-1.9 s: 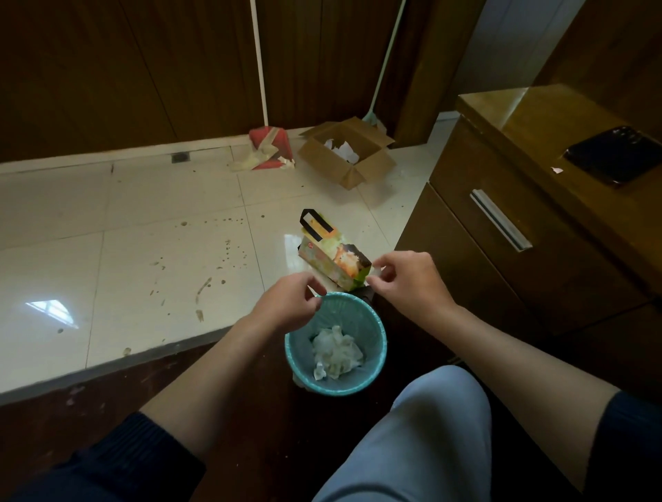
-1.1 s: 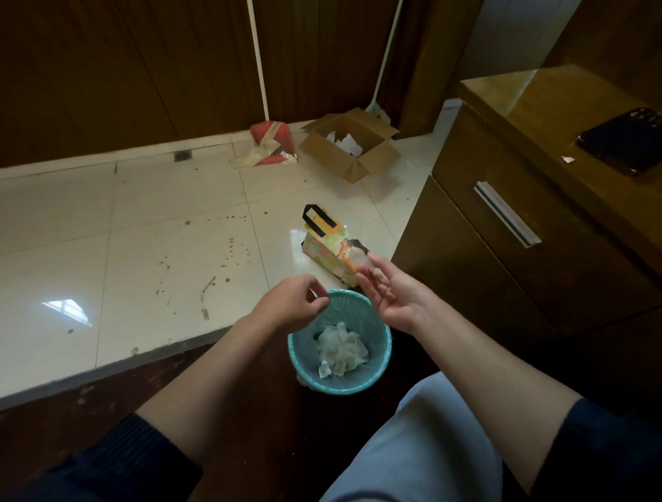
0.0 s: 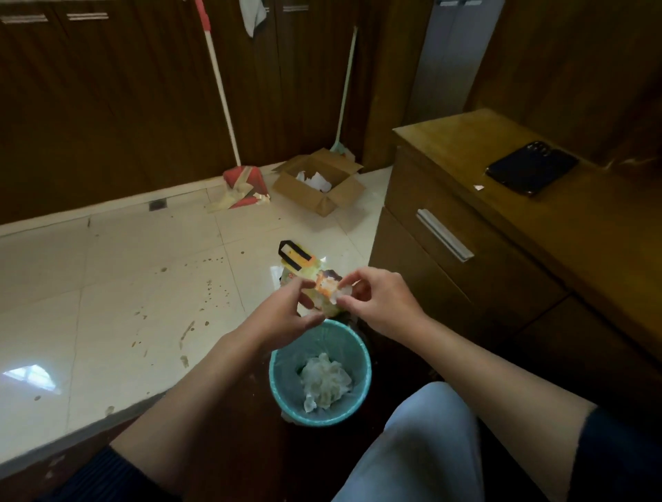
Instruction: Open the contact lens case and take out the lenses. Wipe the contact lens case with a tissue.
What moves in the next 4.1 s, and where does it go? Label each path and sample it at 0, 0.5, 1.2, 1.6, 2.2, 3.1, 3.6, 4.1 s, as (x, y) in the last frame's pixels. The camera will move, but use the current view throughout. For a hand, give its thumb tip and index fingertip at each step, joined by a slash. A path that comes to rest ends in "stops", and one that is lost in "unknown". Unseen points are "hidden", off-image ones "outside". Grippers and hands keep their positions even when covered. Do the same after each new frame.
clear double-well contact lens case: (337, 292) outside outside outside stops
left hand: (326, 315)/(318, 284) (647, 291)/outside outside outside outside outside outside unknown
right hand: (339, 299)/(341, 284) outside outside outside outside outside outside unknown

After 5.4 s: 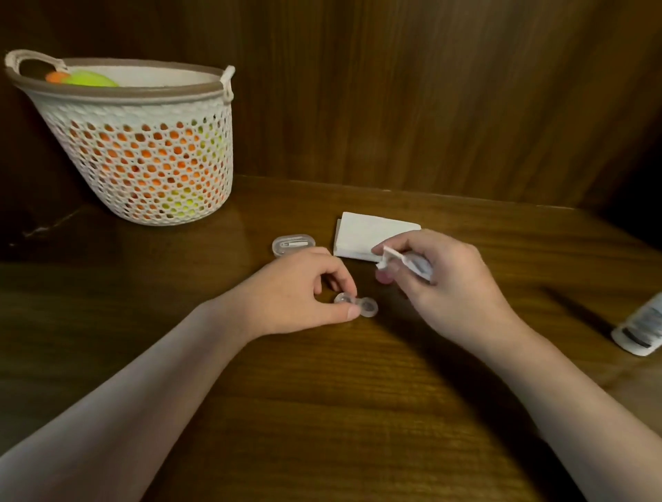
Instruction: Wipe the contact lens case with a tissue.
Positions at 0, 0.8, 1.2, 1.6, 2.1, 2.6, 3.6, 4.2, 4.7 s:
single white tissue: (408, 264) (397, 315) (397, 321) (391, 316) (393, 317) (387, 302) (375, 289) stops
right hand: (383, 264)/(376, 265) (375, 302)/(367, 297) (370, 306)/(360, 301) (359, 301)/(355, 296) (367, 305)/(362, 308) (360, 302)/(362, 286) (359, 289)/(351, 294) (356, 290)/(351, 294) (359, 294)/(354, 296)

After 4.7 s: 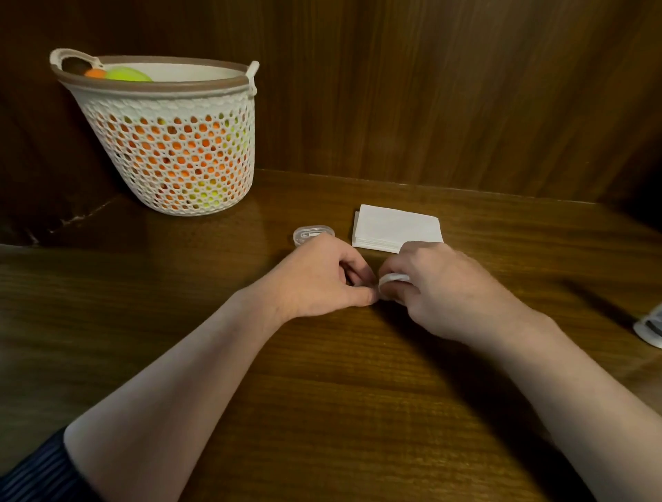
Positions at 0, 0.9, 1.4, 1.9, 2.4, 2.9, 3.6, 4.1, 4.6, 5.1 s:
single white tissue: (395, 279) (402, 277) (419, 287) (419, 291) (413, 283) (409, 281) (410, 290) (405, 286) (399, 283) (400, 288)
left hand: (378, 296)/(377, 286) (378, 294)/(381, 283) (373, 288)/(361, 268) (378, 304)/(377, 276) (369, 302)/(379, 272) (370, 301)/(369, 286) (372, 301)/(372, 285) (374, 300)/(373, 283) (374, 300)/(375, 286) (374, 302)/(376, 289)
right hand: (378, 283)/(373, 284) (382, 284)/(385, 288) (397, 271)/(397, 278) (396, 274)/(394, 280) (389, 291)/(387, 286) (384, 294)/(390, 285) (375, 299)/(378, 298) (376, 298)/(369, 290) (370, 296)/(388, 300) (392, 306)/(382, 296)

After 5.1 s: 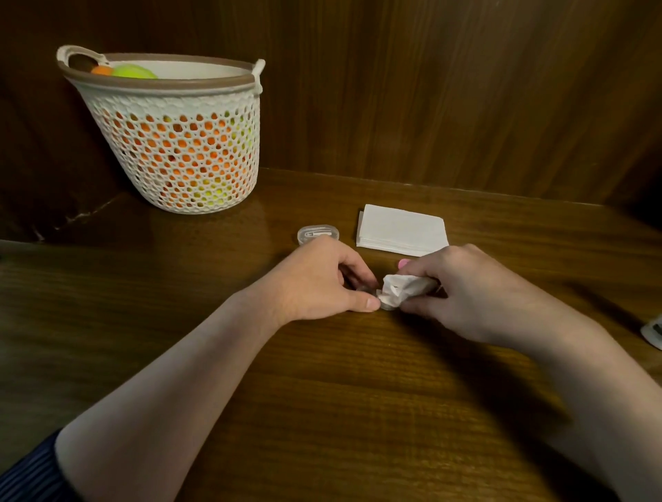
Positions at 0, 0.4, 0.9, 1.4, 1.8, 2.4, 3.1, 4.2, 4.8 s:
clear double-well contact lens case: (378, 297) (376, 295) (378, 297) (379, 297) (379, 297) (379, 293) (379, 295) (385, 270) (389, 262)
single white tissue: (404, 289) (396, 275) (393, 277) (396, 275) (395, 274) (404, 269) (408, 279) (419, 251) (410, 258)
left hand: (378, 302)/(381, 289) (379, 300)/(376, 289) (377, 301)/(378, 291) (379, 299)/(384, 287) (378, 299)/(386, 287) (380, 300)/(382, 287) (381, 300)/(380, 288) (384, 280)/(384, 258) (380, 268)/(387, 249)
right hand: (397, 307)/(387, 297) (372, 288)/(399, 292) (379, 288)/(398, 295) (380, 285)/(402, 297) (385, 285)/(399, 296) (384, 279)/(402, 288) (383, 287)/(399, 298) (401, 254)/(411, 253) (401, 246)/(398, 247)

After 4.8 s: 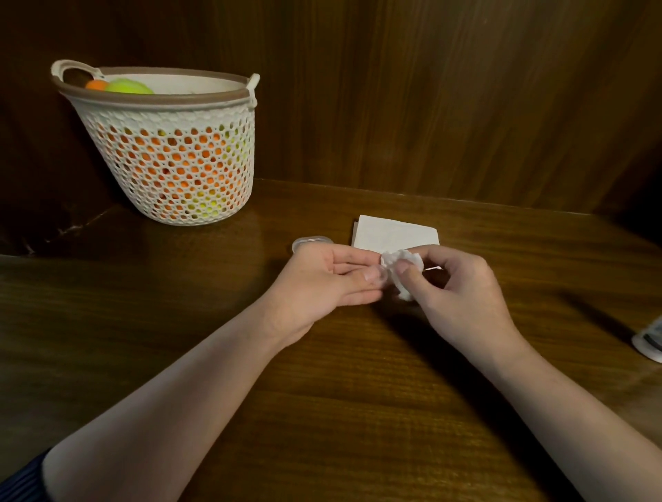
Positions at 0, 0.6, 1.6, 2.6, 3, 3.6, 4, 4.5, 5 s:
clear double-well contact lens case: (384, 274) (386, 279) (397, 292) (394, 285) (400, 291) (394, 278) (392, 277) (381, 254) (384, 257)
single white tissue: (404, 270) (404, 278) (418, 284) (420, 297) (423, 305) (418, 288) (419, 272) (416, 283) (408, 285)
left hand: (375, 280)/(381, 261) (378, 286)/(382, 254) (386, 295)/(392, 252) (382, 281)/(382, 249) (388, 289)/(390, 257) (383, 282)/(384, 255) (387, 286)/(387, 259) (374, 269)/(372, 250) (380, 276)/(378, 262)
right hand: (395, 259)/(392, 259) (391, 267)/(393, 268) (399, 299)/(392, 288) (395, 293)/(389, 290) (398, 296)/(395, 294) (397, 280)/(396, 267) (415, 255)/(405, 249) (403, 267)/(421, 261) (400, 268)/(399, 267)

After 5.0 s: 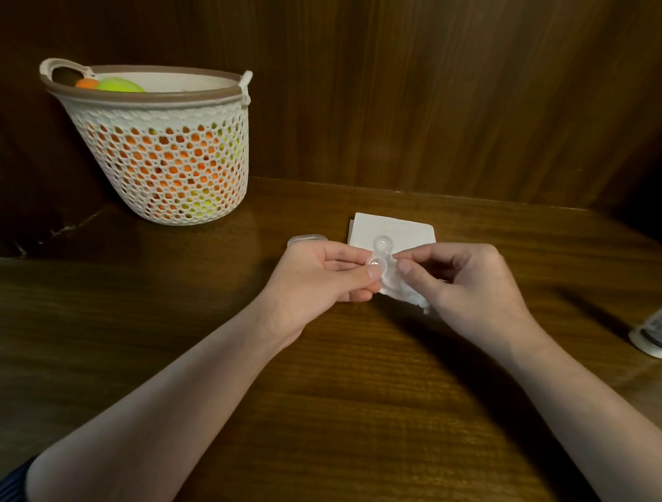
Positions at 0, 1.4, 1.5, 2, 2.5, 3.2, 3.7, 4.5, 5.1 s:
clear double-well contact lens case: (380, 255) (382, 260) (383, 266) (382, 261) (381, 261) (386, 261) (380, 261) (394, 264) (395, 280)
single white tissue: (403, 283) (405, 288) (406, 293) (408, 288) (404, 283) (403, 283) (407, 285) (419, 288) (421, 299)
left hand: (375, 273)/(373, 260) (372, 272)/(379, 270) (371, 274)/(377, 271) (372, 270)/(377, 266) (370, 270)/(375, 268) (375, 271)/(380, 267) (367, 266)/(373, 263) (374, 280)/(384, 256) (378, 299)/(399, 244)
right hand: (395, 266)/(394, 265) (394, 268)/(397, 261) (391, 273)/(397, 267) (398, 274)/(393, 264) (395, 265)/(394, 257) (401, 272)/(385, 272) (397, 270)/(390, 265) (400, 272)/(388, 272) (405, 294)/(388, 284)

